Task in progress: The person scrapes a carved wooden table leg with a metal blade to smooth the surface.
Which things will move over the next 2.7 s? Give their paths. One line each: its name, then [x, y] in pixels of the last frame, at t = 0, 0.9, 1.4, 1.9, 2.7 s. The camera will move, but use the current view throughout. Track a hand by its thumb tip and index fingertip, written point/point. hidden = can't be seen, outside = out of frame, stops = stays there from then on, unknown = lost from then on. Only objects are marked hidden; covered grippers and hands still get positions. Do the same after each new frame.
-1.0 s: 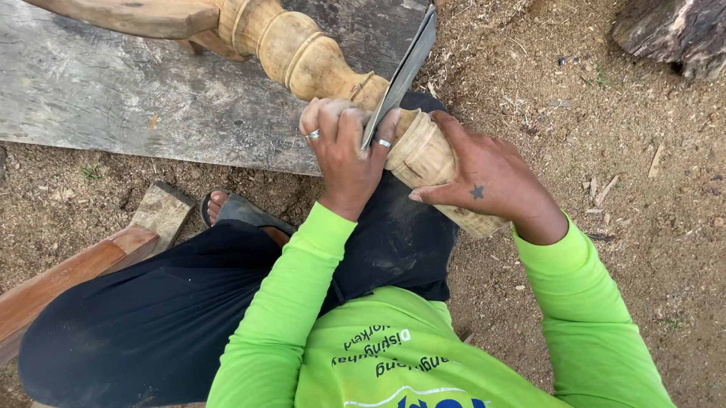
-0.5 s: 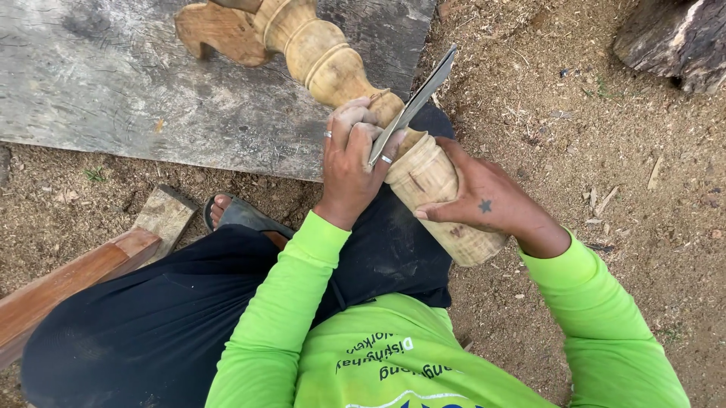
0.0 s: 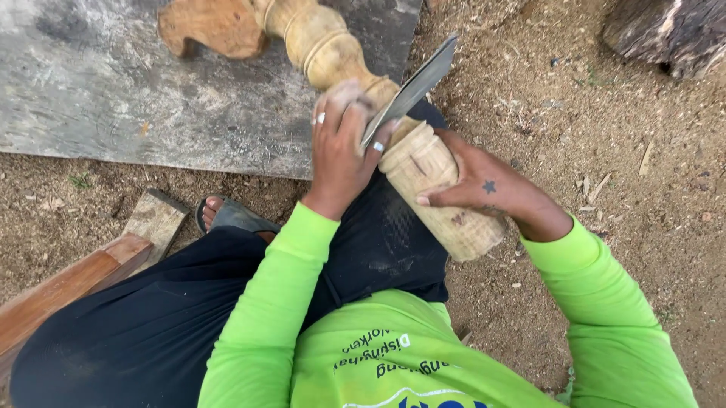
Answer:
carved wooden table leg: [365, 88] [362, 76] [358, 80] [357, 76] [308, 71]
flat dark gray scraper blade: [411, 91] [405, 83] [384, 92] [411, 79] [291, 16]
left hand: [395, 122]/[371, 120] [395, 121]/[378, 102] [379, 121]/[358, 119] [388, 108]/[365, 112] [302, 73]/[289, 44]
right hand: [420, 203]/[422, 135] [423, 185]/[418, 143] [436, 271]/[462, 170] [424, 233]/[483, 217] [398, 232]/[475, 201]

